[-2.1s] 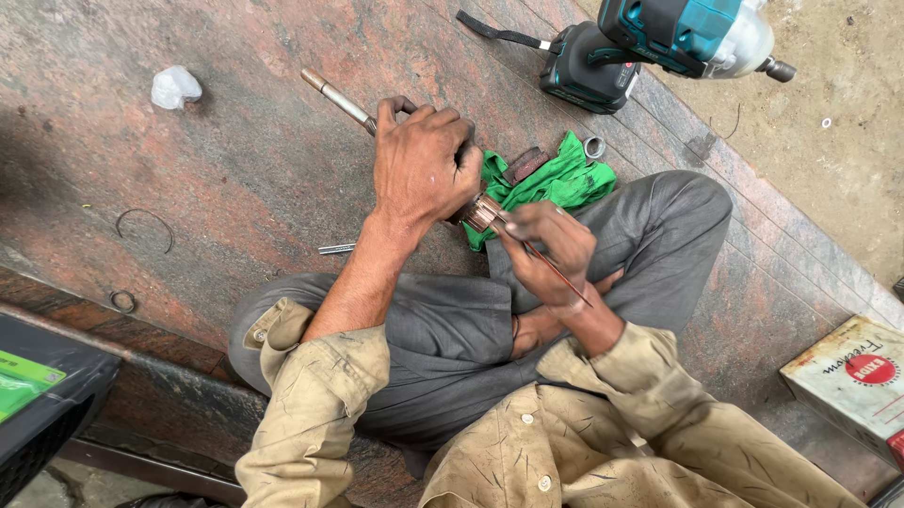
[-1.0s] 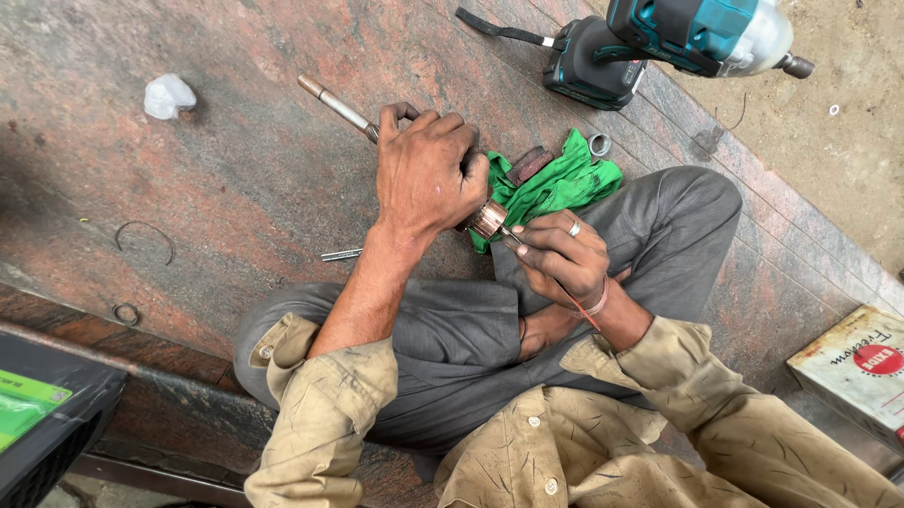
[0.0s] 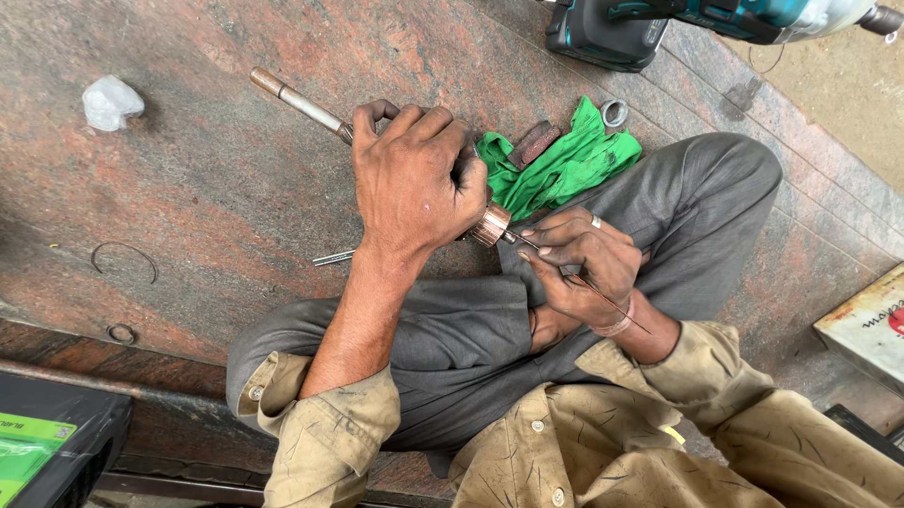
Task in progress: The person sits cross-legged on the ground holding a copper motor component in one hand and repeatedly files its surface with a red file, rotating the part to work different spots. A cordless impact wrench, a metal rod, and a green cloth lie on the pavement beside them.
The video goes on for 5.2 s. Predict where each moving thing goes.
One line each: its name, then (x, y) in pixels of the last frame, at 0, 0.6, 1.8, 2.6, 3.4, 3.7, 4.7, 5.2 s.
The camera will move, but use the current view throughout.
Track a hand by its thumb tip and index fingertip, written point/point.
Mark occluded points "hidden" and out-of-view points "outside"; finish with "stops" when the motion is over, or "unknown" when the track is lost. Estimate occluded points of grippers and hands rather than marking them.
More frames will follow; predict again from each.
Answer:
thin red file blade: (579, 284) (570, 281) (556, 279) (564, 244) (550, 286) (545, 278) (523, 247) (537, 272)
left hand: (469, 159)/(459, 150) (466, 157)/(454, 153) (462, 154)/(449, 152) (457, 151)/(451, 143) (456, 150)/(451, 135) (455, 152)/(450, 138) (444, 146)/(438, 137) (450, 143)/(434, 141)
right hand: (521, 250)/(553, 256) (510, 248)/(545, 257) (504, 243)/(530, 250) (511, 223)/(533, 226) (508, 250)/(530, 259) (499, 241)/(522, 248) (482, 227)/(511, 234) (497, 242)/(515, 246)

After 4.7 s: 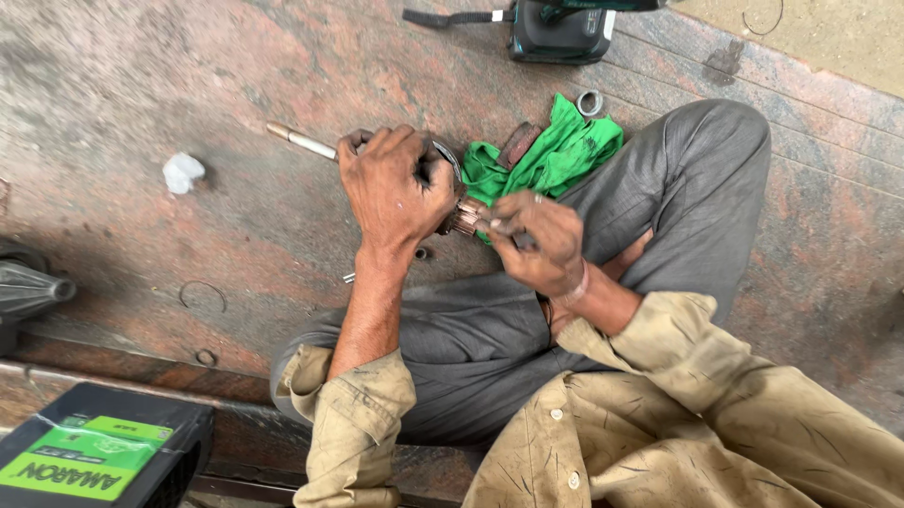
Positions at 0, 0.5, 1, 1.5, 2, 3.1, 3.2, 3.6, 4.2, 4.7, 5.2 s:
thin red file blade: (523, 240) (539, 262) (541, 268) (537, 266) (543, 257) (554, 251) (544, 242) (545, 257) (554, 271) (548, 275) (616, 257)
left hand: (434, 161)/(428, 155) (439, 158)/(427, 159) (437, 159)/(429, 159) (436, 160)/(428, 159) (438, 158)/(429, 155) (438, 160)/(430, 155) (438, 159)/(429, 160) (440, 159)/(430, 160) (444, 160)/(439, 155) (446, 173)/(436, 168) (448, 182)/(442, 175)
right hand: (483, 228)/(507, 229) (499, 240)/(513, 240) (506, 243)/(510, 244) (503, 244)/(503, 242) (497, 231)/(517, 236) (500, 232)/(518, 228) (498, 226)/(516, 223) (503, 234)/(517, 232) (513, 246)/(530, 247) (501, 252)/(520, 255) (557, 237)/(585, 237)

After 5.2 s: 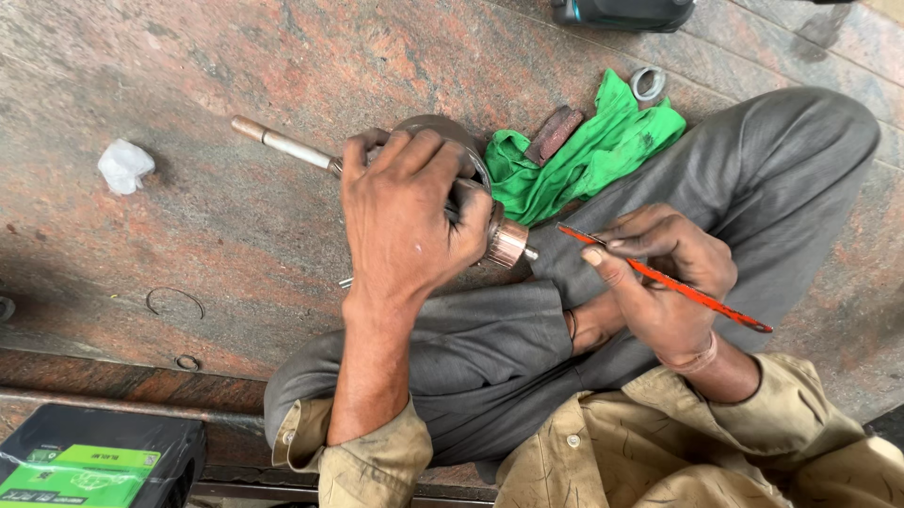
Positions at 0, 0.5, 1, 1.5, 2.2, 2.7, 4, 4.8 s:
motor armature with copper commutator and steel shaft: (410, 200) (409, 206) (412, 189) (418, 184) (421, 178) (423, 177) (440, 140) (432, 157)
thin red file blade: (664, 279) (657, 281) (629, 296) (622, 294) (617, 306) (582, 289) (599, 228) (577, 257)
left hand: (468, 185)/(459, 173) (478, 218)/(465, 182) (475, 220)/(467, 179) (491, 187)/(480, 152) (499, 174)/(485, 144) (498, 163)/(478, 149) (497, 122)/(479, 103) (505, 145)/(478, 131)
right hand: (592, 248)/(627, 251) (584, 262)/(617, 258) (559, 276)/(587, 273) (556, 266)/(583, 269) (552, 271)/(579, 279) (527, 246)/(559, 269) (548, 206)/(566, 207) (547, 233)/(566, 243)

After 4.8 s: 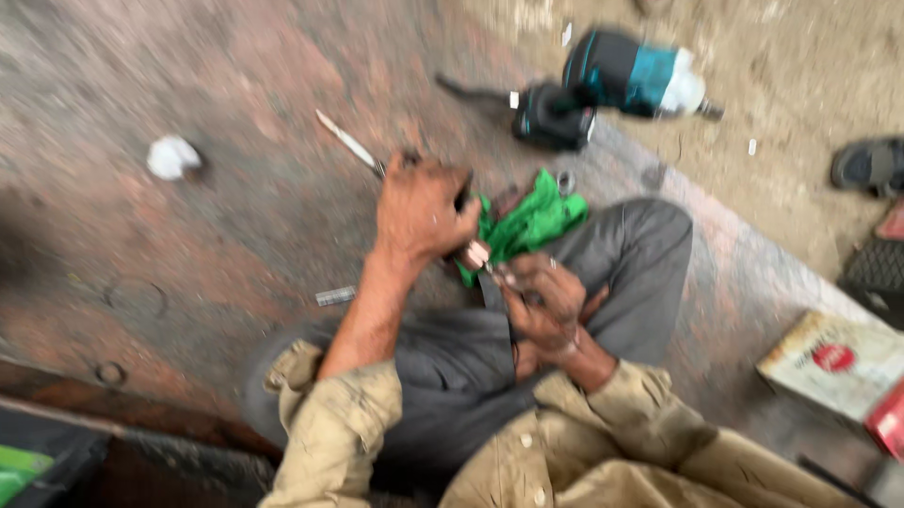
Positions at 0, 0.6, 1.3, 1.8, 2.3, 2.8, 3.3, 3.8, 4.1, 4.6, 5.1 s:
thin red file blade: (520, 296) (543, 313) (542, 310) (532, 309) (538, 318) (533, 316) (556, 301) (553, 309) (549, 308) (546, 296) (557, 308)
left hand: (475, 205)/(456, 194) (477, 199)/(462, 195) (477, 201)/(462, 193) (478, 202)/(461, 194) (482, 200)/(464, 191) (478, 200)/(462, 188) (482, 201)/(464, 194) (487, 200)/(470, 191) (490, 201)/(473, 189) (505, 197)/(477, 188) (507, 196)/(474, 192)
right hand: (497, 278)/(513, 283) (503, 280)/(522, 290) (504, 281)/(524, 291) (495, 278)/(514, 286) (504, 285)/(516, 294) (499, 278)/(510, 285) (516, 278)/(536, 279) (511, 278)/(535, 288) (509, 275)/(530, 285) (511, 275)/(533, 282) (514, 274)/(538, 285)

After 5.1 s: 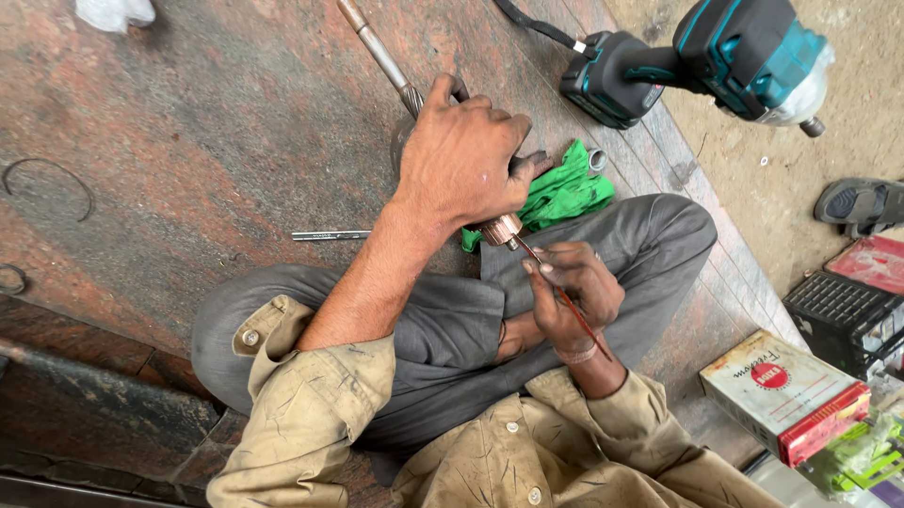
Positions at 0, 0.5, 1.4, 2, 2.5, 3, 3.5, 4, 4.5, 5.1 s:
thin red file blade: (564, 296) (560, 281) (551, 286) (566, 285) (564, 295) (585, 295) (576, 289) (577, 287) (575, 287) (569, 283)
left hand: (542, 161)/(502, 147) (542, 164)/(506, 148) (518, 155)/(499, 141) (524, 149)/(499, 141) (530, 148)/(500, 142) (534, 141)/(510, 141) (541, 133)/(514, 146) stops
right hand: (524, 250)/(549, 268) (521, 243)/(547, 259) (516, 238)/(540, 256) (529, 248)/(552, 260) (525, 249)/(548, 270) (551, 253)/(575, 273) (541, 246)/(565, 267) stops

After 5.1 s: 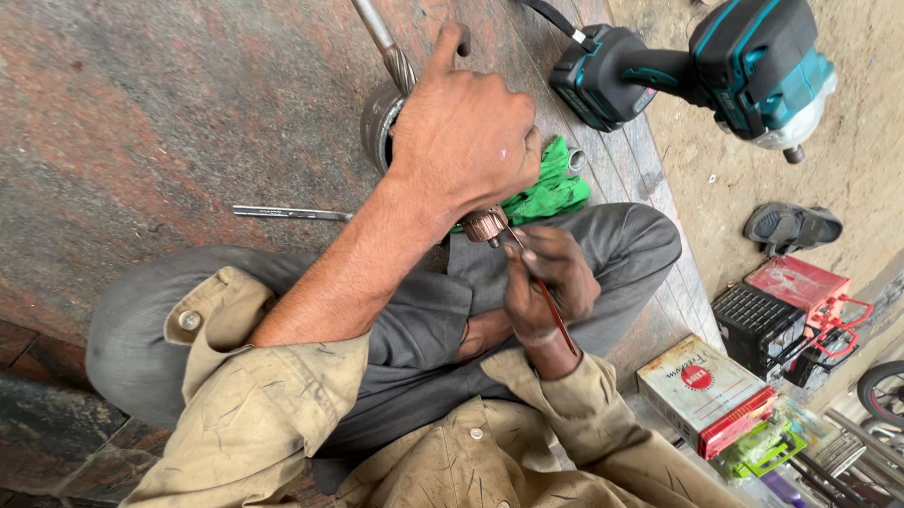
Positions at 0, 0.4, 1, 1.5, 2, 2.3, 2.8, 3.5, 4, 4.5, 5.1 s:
motor armature with copper commutator and steel shaft: (432, 134) (429, 132) (427, 135) (430, 136) (427, 135) (424, 135) (421, 135) (420, 138) (408, 131) (399, 130) (398, 128)
thin red file blade: (540, 285) (539, 288) (556, 294) (555, 302) (559, 292) (551, 290) (542, 291) (543, 300) (509, 274) (512, 292) (513, 289)
left hand: (528, 130)/(494, 138) (523, 130)/(491, 139) (525, 136)/(486, 143) (528, 135)/(491, 141) (528, 135)/(488, 140) (521, 137)/(481, 140) (516, 136)/(482, 137) (513, 138)/(478, 142) (494, 137)/(463, 140) (475, 130)/(459, 132) (474, 130)/(457, 130)
right hand: (514, 243)/(537, 266) (512, 241)/(534, 262) (522, 259)/(548, 274) (519, 262)/(547, 279) (516, 248)/(541, 264) (510, 248)/(536, 262) (502, 248)/(530, 265) (504, 256)/(529, 272) (479, 257)/(501, 267) (467, 252)/(493, 261) (464, 242)/(493, 254)

